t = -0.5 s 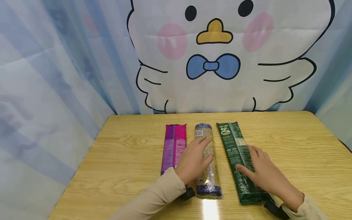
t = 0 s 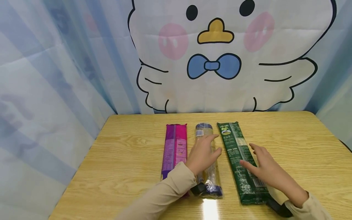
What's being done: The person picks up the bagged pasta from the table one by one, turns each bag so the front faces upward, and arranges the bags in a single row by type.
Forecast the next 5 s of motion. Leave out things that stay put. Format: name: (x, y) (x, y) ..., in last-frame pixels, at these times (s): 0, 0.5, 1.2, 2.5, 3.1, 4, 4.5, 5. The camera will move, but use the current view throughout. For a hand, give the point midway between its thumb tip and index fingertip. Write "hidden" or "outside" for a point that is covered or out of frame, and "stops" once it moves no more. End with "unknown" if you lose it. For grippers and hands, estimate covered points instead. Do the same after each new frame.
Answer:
green Olivoila spaghetti bag: (240, 158) (240, 158) (240, 158) (240, 158) (242, 158) (246, 156) stops
left hand: (221, 140) (229, 136) (229, 138) (230, 143) (231, 143) (234, 138) (237, 135) (237, 136)
right hand: (245, 152) (244, 150) (248, 150) (248, 157) (250, 159) (249, 154) (248, 155) (246, 156)

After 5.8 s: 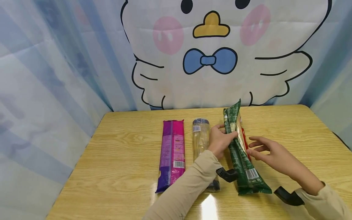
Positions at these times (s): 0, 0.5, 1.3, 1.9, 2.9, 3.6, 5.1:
green Olivoila spaghetti bag: (241, 148) (245, 148) (248, 146) (249, 143) (245, 143) (242, 144) (250, 146)
left hand: (232, 128) (235, 129) (237, 127) (240, 126) (243, 128) (238, 128) (239, 134)
right hand: (247, 144) (247, 143) (250, 141) (252, 140) (245, 144) (248, 141) (253, 140)

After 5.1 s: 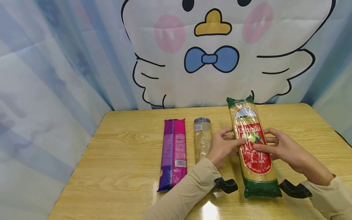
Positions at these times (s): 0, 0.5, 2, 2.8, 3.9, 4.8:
green Olivoila spaghetti bag: (252, 145) (251, 145) (249, 150) stops
left hand: (240, 133) (238, 133) (240, 139) (237, 139) (224, 132) (205, 132)
right hand: (255, 139) (256, 138) (253, 143) (256, 144) (242, 137) (228, 138)

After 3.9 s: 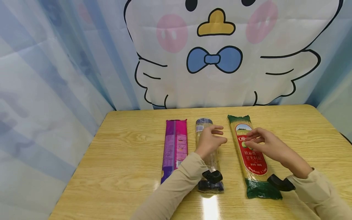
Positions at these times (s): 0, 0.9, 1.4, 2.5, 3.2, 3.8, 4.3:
left hand: (226, 133) (207, 133) (201, 134) (200, 139) (203, 142) (204, 140) (205, 136)
right hand: (244, 138) (230, 139) (223, 143) (217, 148) (214, 147) (214, 146) (216, 142)

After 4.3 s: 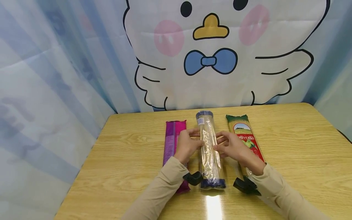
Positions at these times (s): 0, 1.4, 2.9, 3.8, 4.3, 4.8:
clear spaghetti bag with blue ends: (210, 149) (210, 143) (213, 144) (215, 145) stops
left hand: (203, 135) (209, 130) (207, 131) (209, 131) (207, 129) (210, 131)
right hand: (214, 141) (210, 137) (217, 135) stops

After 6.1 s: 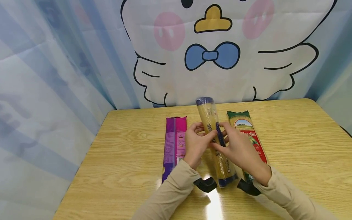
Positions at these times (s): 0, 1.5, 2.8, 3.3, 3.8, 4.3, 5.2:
clear spaghetti bag with blue ends: (216, 141) (217, 141) (215, 143) (214, 145) (214, 147) (215, 149) (213, 151)
left hand: (212, 126) (210, 125) (205, 136) (205, 138) (205, 139) (206, 140) (195, 136)
right hand: (215, 135) (221, 131) (218, 133) (219, 135) (218, 139) (217, 142) (215, 138)

